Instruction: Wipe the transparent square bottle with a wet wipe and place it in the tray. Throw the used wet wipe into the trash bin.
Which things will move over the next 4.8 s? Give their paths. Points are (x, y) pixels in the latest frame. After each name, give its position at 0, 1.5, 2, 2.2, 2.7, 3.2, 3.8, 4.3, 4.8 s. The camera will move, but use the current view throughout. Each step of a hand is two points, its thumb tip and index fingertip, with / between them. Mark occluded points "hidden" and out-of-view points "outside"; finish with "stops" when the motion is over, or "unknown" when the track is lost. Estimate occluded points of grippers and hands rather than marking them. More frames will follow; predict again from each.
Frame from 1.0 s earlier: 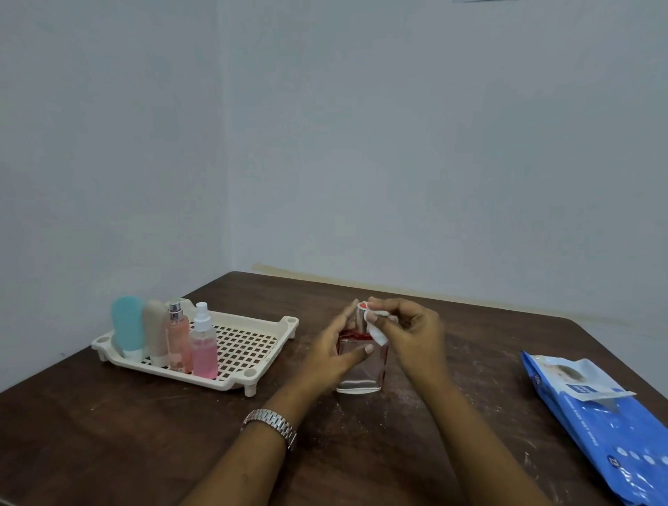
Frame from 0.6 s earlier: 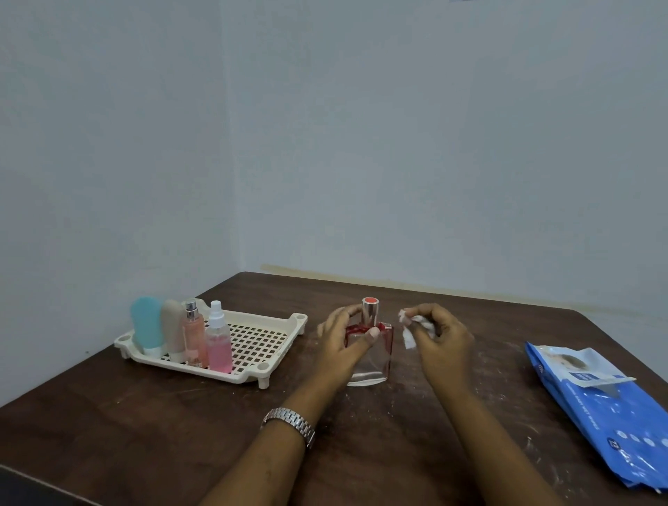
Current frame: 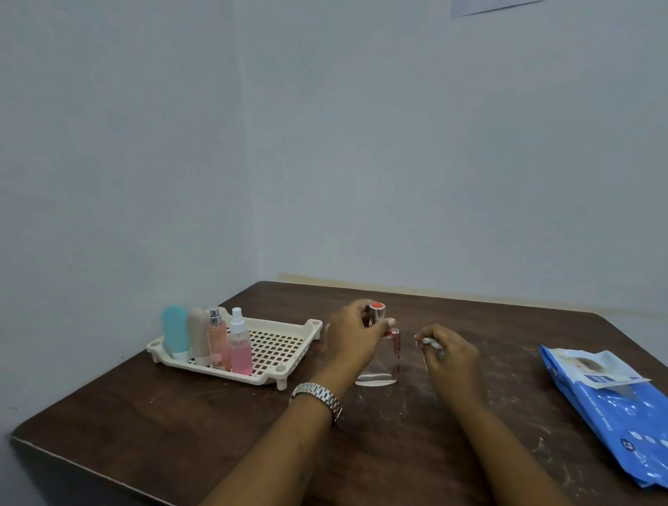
transparent square perfume bottle: (378, 354) (274, 339) (277, 339) (274, 339) (268, 341) (268, 341) hidden hidden hidden
crumpled white wet wipe: (429, 346) (425, 355) (420, 358) (420, 356) (427, 357) outside outside hidden hidden
left hand: (396, 319)/(384, 309) (286, 306)/(273, 304) (283, 302)/(272, 288) (293, 303)/(291, 285) (385, 357)/(386, 344) outside outside outside outside
right hand: (426, 345)/(417, 343) (419, 352)/(411, 352) (411, 345)/(424, 343) (417, 342)/(422, 341) (427, 346)/(430, 344) outside outside outside unknown

